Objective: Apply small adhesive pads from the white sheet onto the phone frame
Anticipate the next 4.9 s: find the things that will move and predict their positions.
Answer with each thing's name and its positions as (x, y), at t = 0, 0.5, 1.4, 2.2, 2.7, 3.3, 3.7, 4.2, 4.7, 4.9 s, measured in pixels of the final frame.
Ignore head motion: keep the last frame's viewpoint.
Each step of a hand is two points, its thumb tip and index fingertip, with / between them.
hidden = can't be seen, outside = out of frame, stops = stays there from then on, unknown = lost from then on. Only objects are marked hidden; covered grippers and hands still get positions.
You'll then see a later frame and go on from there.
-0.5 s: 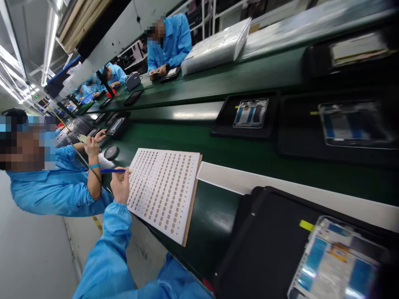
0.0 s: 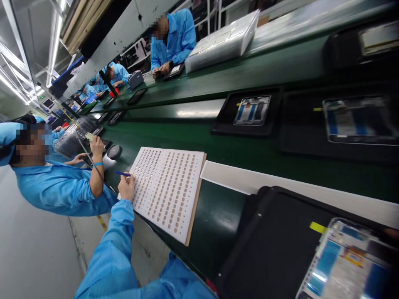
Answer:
blue pick-up pen: (124, 174) (166, 187) (291, 198) (274, 192) (315, 215) (357, 250) (275, 195) (319, 286) outside outside
left hand: (131, 175)/(129, 174) (191, 192)/(181, 189) (370, 235)/(318, 213) (319, 221)/(310, 212) (353, 244)/(338, 235) (378, 260)/(357, 249) (308, 213)/(322, 224) (283, 233)/(326, 245) outside outside

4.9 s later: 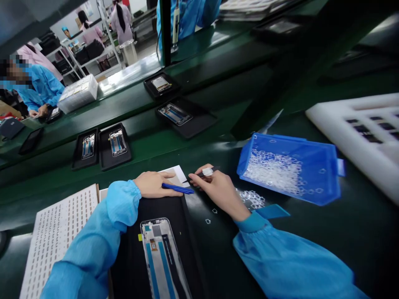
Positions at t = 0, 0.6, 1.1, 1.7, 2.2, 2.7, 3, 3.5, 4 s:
blue pick-up pen: (176, 189) (176, 188) (176, 187) (156, 199) (162, 203) (163, 204) (169, 208) (166, 208) (114, 288)
black tweezers with white wrap: (204, 174) (202, 176) (219, 173) (185, 215) (182, 214) (182, 214) (184, 216) (181, 218) hidden
black tray with phone frame: (156, 256) (156, 256) (156, 256) (156, 256) (156, 256) (156, 256) (156, 256) (156, 256) (159, 264)
left hand: (179, 194)/(182, 190) (182, 194)/(180, 189) (181, 194)/(180, 189) (155, 215)/(157, 218) (154, 216)/(156, 220) (156, 216)/(157, 220) (159, 218)/(159, 214) (156, 219)/(157, 216) (123, 286)/(122, 252)
right hand: (189, 174)/(195, 177) (189, 176)/(194, 180) (198, 170)/(204, 176) (166, 215)/(175, 218) (163, 213)/(170, 218) (164, 213)/(170, 218) (166, 215)/(172, 217) (165, 218)/(173, 222) unknown

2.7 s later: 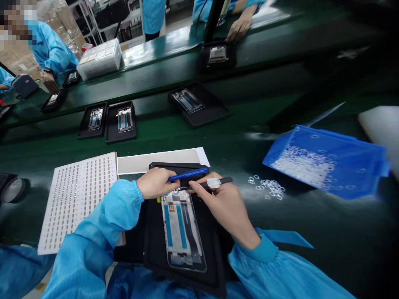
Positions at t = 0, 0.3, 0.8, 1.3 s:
blue pick-up pen: (186, 175) (190, 180) (188, 179) (132, 233)
black tray with phone frame: (182, 228) (182, 228) (182, 228) (176, 221)
left hand: (177, 184)/(176, 188) (179, 187)/(177, 185) (177, 187)/(176, 185) (141, 232)/(139, 209)

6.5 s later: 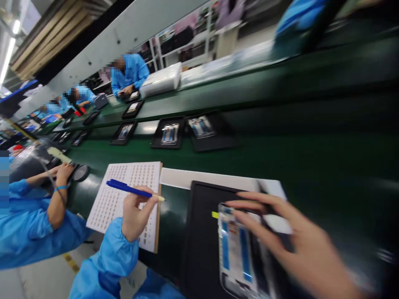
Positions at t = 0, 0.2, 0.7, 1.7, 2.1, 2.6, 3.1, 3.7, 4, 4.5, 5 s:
blue pick-up pen: (134, 190) (183, 199) (201, 204) (184, 184) (188, 182) (221, 186) (233, 192) (231, 189) (256, 235) (251, 216) (267, 193)
black tweezers with white wrap: hidden (269, 220) (298, 223) outside outside (297, 226) (290, 223) (290, 222) (333, 231) (380, 203) (321, 178)
left hand: (154, 195)/(150, 193) (214, 205)/(211, 205) (251, 209)/(247, 208) (218, 200)/(207, 195) (216, 196)/(207, 192) (245, 202)/(241, 200) (252, 204)/(249, 203) (250, 202)/(249, 202) (230, 209)/(243, 211) (245, 191)/(257, 190) (250, 186)/(267, 187)

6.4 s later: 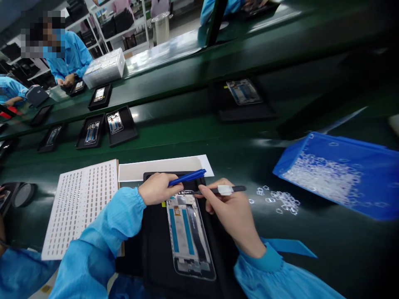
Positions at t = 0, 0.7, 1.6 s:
blue pick-up pen: (186, 178) (194, 184) (148, 248)
black tweezers with white wrap: (219, 190) (219, 192) (231, 214)
left hand: (181, 186)/(181, 191) (185, 190)/(181, 188) (147, 247)/(144, 217)
right hand: (198, 184)/(206, 193) (198, 185)/(206, 196) (212, 204)/(212, 207)

